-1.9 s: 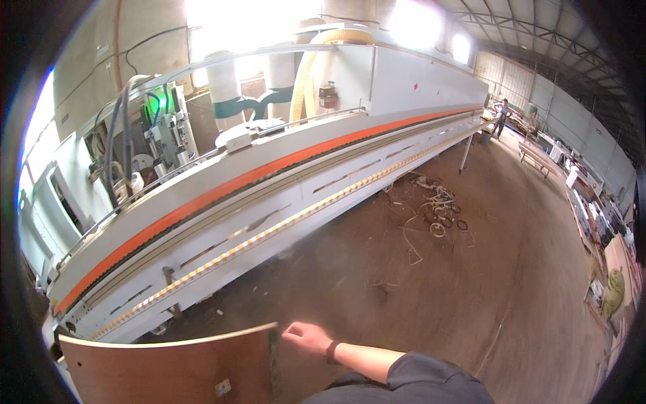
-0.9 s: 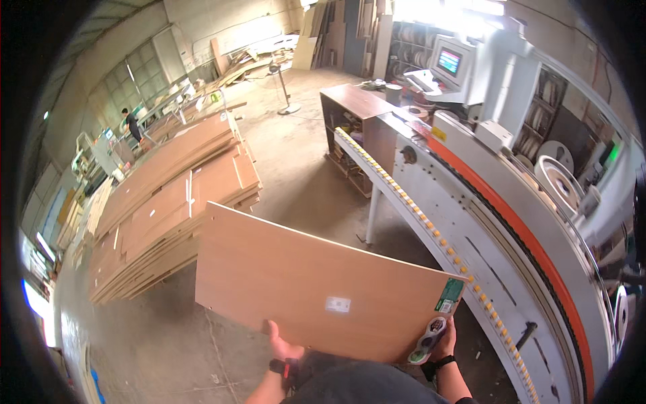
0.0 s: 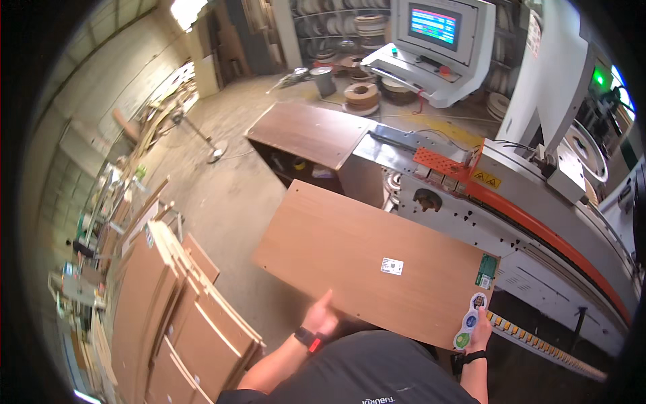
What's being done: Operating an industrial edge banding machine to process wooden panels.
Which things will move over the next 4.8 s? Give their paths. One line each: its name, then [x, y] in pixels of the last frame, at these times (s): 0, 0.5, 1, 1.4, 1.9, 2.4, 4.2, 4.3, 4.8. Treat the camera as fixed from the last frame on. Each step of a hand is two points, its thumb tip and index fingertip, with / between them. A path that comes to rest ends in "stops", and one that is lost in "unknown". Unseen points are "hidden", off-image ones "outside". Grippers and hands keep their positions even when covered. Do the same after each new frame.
wooden panel with green and round stickers: [373, 263] [387, 235] [382, 244] [378, 238] [379, 240] [379, 247] [372, 218] [370, 216] [375, 218]
left hand: [329, 288]/[342, 283] [348, 232]/[352, 241] [342, 190]/[339, 192] [400, 78]/[402, 68] [432, 42]/[433, 35] [430, 91]/[429, 91] [337, 192]/[355, 189] [337, 192]/[354, 189] [342, 198]/[358, 195]
right hand: [483, 307]/[473, 311] [414, 359]/[409, 353] [341, 341]/[342, 338] [310, 321]/[317, 329] [302, 309]/[301, 316] [286, 318]/[284, 317] [320, 316]/[320, 309] [319, 315]/[319, 308] [322, 323]/[323, 313]

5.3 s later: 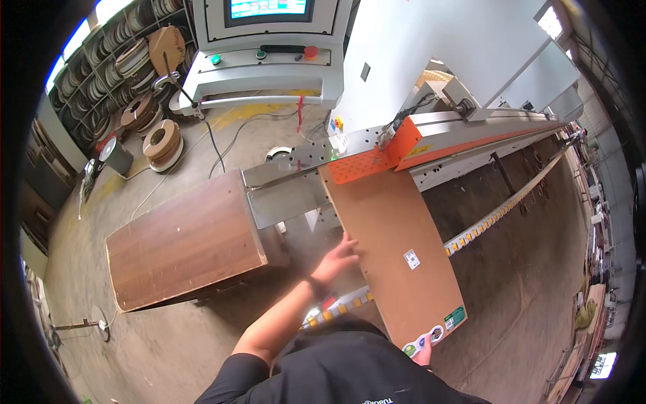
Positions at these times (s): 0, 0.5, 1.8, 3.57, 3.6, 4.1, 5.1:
wooden panel with green and round stickers: [394, 252] [524, 175] stops
narrow wooden panel with white label: hidden hidden outside outside outside [350, 328] [344, 277]
air blow gun with long nozzle and hose: [170, 78] [170, 78] [170, 78] [170, 78] [170, 78] [170, 78] [174, 103]
left hand: [355, 258]/[357, 240] [333, 280]/[334, 283] [323, 389]/[318, 383] [365, 368]/[359, 367] [360, 363]/[354, 363] [294, 240]/[290, 237] [219, 99]/[217, 84]
right hand: [431, 333]/[416, 329] [426, 346]/[424, 345] outside outside outside outside/[378, 402] [387, 388]/[383, 386]

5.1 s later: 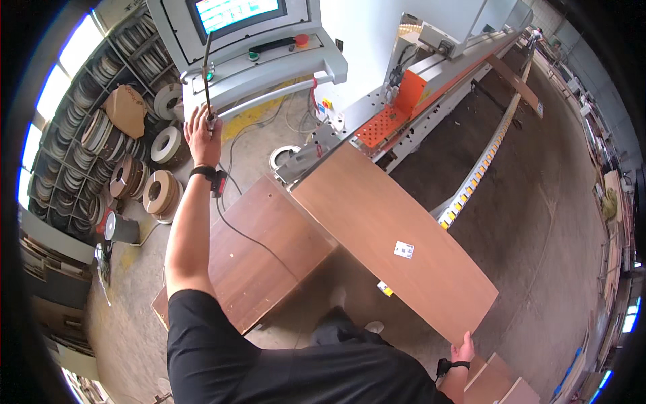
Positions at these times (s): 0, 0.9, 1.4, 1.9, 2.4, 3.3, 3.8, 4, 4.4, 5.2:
narrow wooden panel with white label: [394, 242] [409, 247] [394, 244] [406, 241] [406, 242] [400, 236] [417, 219] [436, 204] [448, 185] [520, 98]
air blow gun with long nozzle and hose: [210, 116] [331, 279] [247, 286] [337, 352] [304, 272] [355, 253] [391, 224] [407, 204] [388, 182] [170, 110]
left hand: [219, 117]/[211, 103] [325, 282]/[319, 281] [245, 290]/[246, 281] [329, 348]/[319, 339] [307, 263]/[302, 273] [359, 254]/[359, 248] [386, 230]/[386, 226] [402, 211]/[398, 208] [383, 188]/[376, 182] [209, 114]/[209, 115]
right hand: [470, 329]/[466, 329] [476, 332]/[468, 329] [467, 320]/[459, 318] [472, 317]/[465, 315] [475, 324]/[469, 322] [457, 325]/[456, 324] [473, 298]/[474, 299] [485, 279]/[485, 281] [501, 256]/[497, 261] [443, 349]/[441, 349]

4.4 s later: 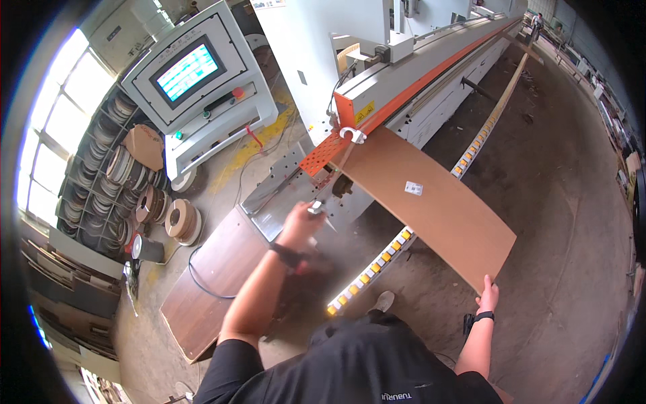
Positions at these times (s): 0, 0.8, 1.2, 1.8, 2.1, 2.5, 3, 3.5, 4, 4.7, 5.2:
narrow wooden panel with white label: [424, 200] [524, 89] stops
wide wooden panel with white label: outside outside outside outside hidden outside outside outside [418, 378] [294, 312] [281, 292]
air blow gun with long nozzle and hose: [317, 207] [170, 154] hidden hidden hidden hidden hidden hidden hidden [198, 161] [201, 158]
left hand: [326, 211]/[322, 207] [198, 157]/[200, 157] [322, 229]/[327, 226] [388, 372]/[389, 369] [380, 376]/[379, 371] outside/[448, 402] [475, 390]/[469, 388] [449, 359]/[440, 361] [319, 305]/[317, 309] [236, 209]/[224, 194] [206, 160]/[200, 149]
right hand: [488, 275]/[485, 281] [419, 373]/[419, 373] outside outside outside outside outside outside outside [417, 388]/[407, 384] [416, 388]/[407, 383]

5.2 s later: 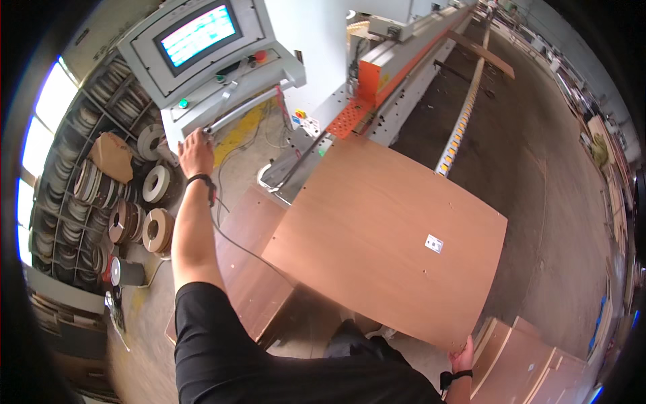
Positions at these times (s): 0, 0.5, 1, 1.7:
air blow gun with long nozzle and hose: [205, 131] [278, 264] [302, 354] [330, 345]
left hand: [208, 136]/[200, 124] [275, 272]/[273, 271] [295, 357]/[289, 360] [332, 349]/[317, 347]

